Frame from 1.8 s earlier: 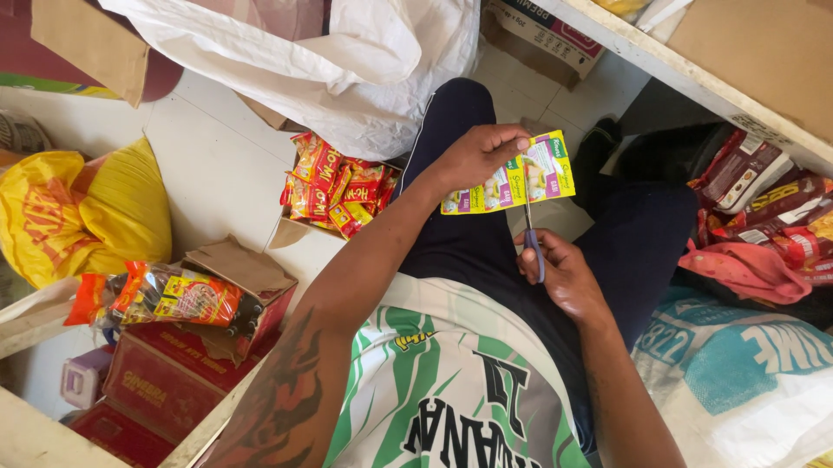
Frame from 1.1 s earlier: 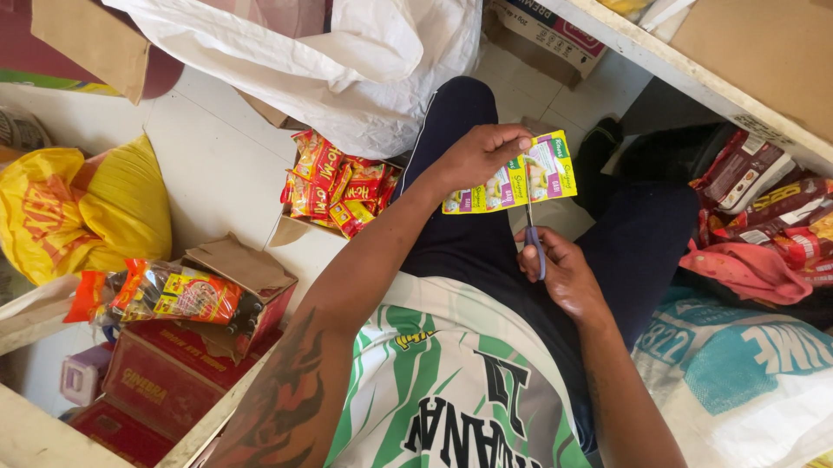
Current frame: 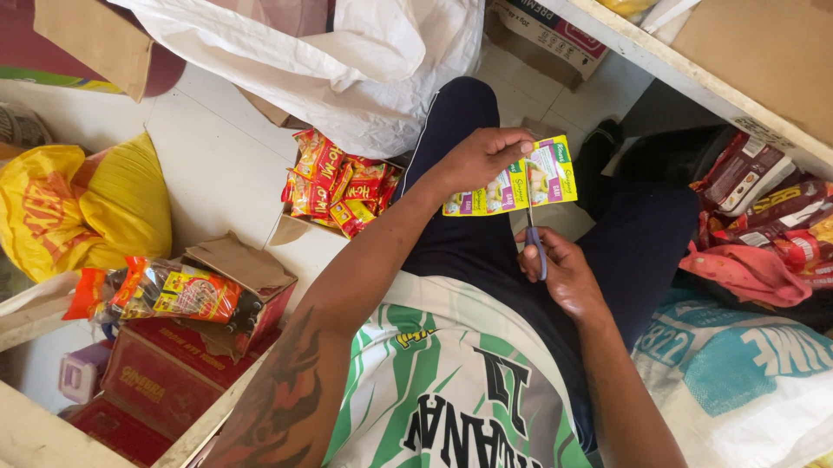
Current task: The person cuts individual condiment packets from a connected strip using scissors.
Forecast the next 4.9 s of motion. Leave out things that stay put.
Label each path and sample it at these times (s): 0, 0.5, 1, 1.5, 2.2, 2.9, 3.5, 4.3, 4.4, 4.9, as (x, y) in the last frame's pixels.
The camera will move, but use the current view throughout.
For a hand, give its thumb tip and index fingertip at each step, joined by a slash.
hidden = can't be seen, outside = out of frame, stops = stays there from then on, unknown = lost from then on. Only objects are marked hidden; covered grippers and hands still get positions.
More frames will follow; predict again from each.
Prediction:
left hand: (532, 149)/(537, 154) (532, 147)/(535, 153) (533, 149)/(538, 154) (533, 149)/(538, 155) (534, 149)/(538, 157) (535, 155)/(538, 160) (540, 154)/(551, 149) (536, 158)/(555, 156) (531, 161)/(553, 155) (523, 172)/(556, 159)
right hand: (524, 247)/(516, 242) (524, 246)/(516, 242) (525, 247)/(516, 242) (525, 247)/(517, 242) (524, 247)/(517, 242) (530, 249)/(523, 246) (537, 248)/(528, 244) (542, 240)/(530, 241) stops

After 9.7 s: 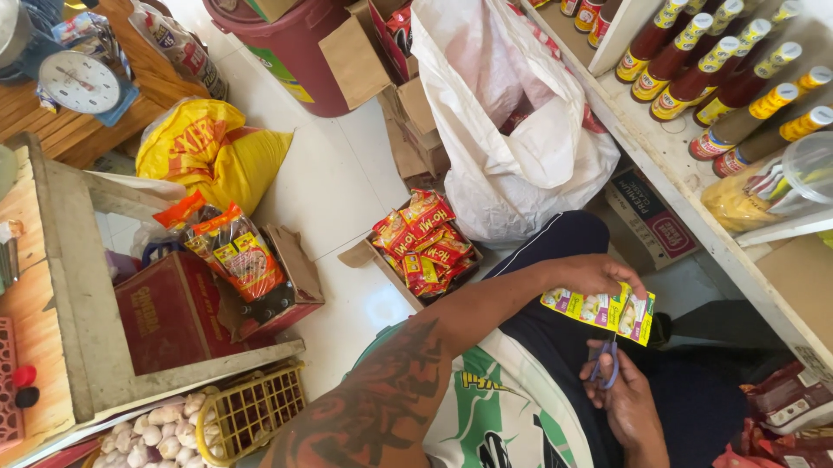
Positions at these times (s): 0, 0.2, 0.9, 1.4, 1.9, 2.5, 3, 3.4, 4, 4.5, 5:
purple-handled scissors: (610, 342) (609, 342) (603, 362) (599, 347) stops
left hand: (621, 296)/(645, 300) (619, 295)/(644, 300) (605, 304)/(643, 308) (591, 316)/(636, 311) (591, 320)/(634, 313) (591, 320)/(636, 311) stops
right hand: (606, 355)/(589, 346) (605, 355)/(589, 346) (601, 364)/(584, 358) (594, 357)/(574, 347) (593, 355)/(574, 351) (590, 357)/(575, 353) stops

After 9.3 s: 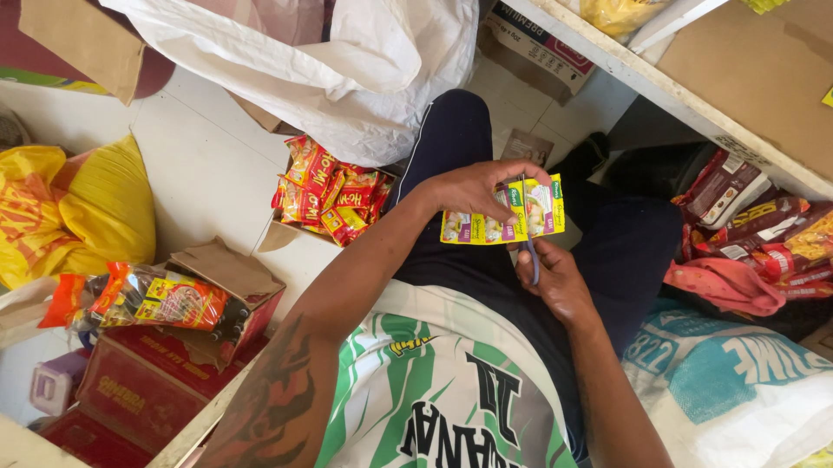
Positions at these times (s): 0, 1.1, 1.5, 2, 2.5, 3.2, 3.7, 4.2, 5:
right hand: (519, 253)/(510, 252) (517, 253)/(510, 252) (517, 253)/(510, 253) (520, 258)/(510, 257) (523, 256)/(518, 265) (526, 253)/(520, 267) (524, 254)/(520, 264) (522, 256)/(518, 262) (521, 254)/(516, 258)

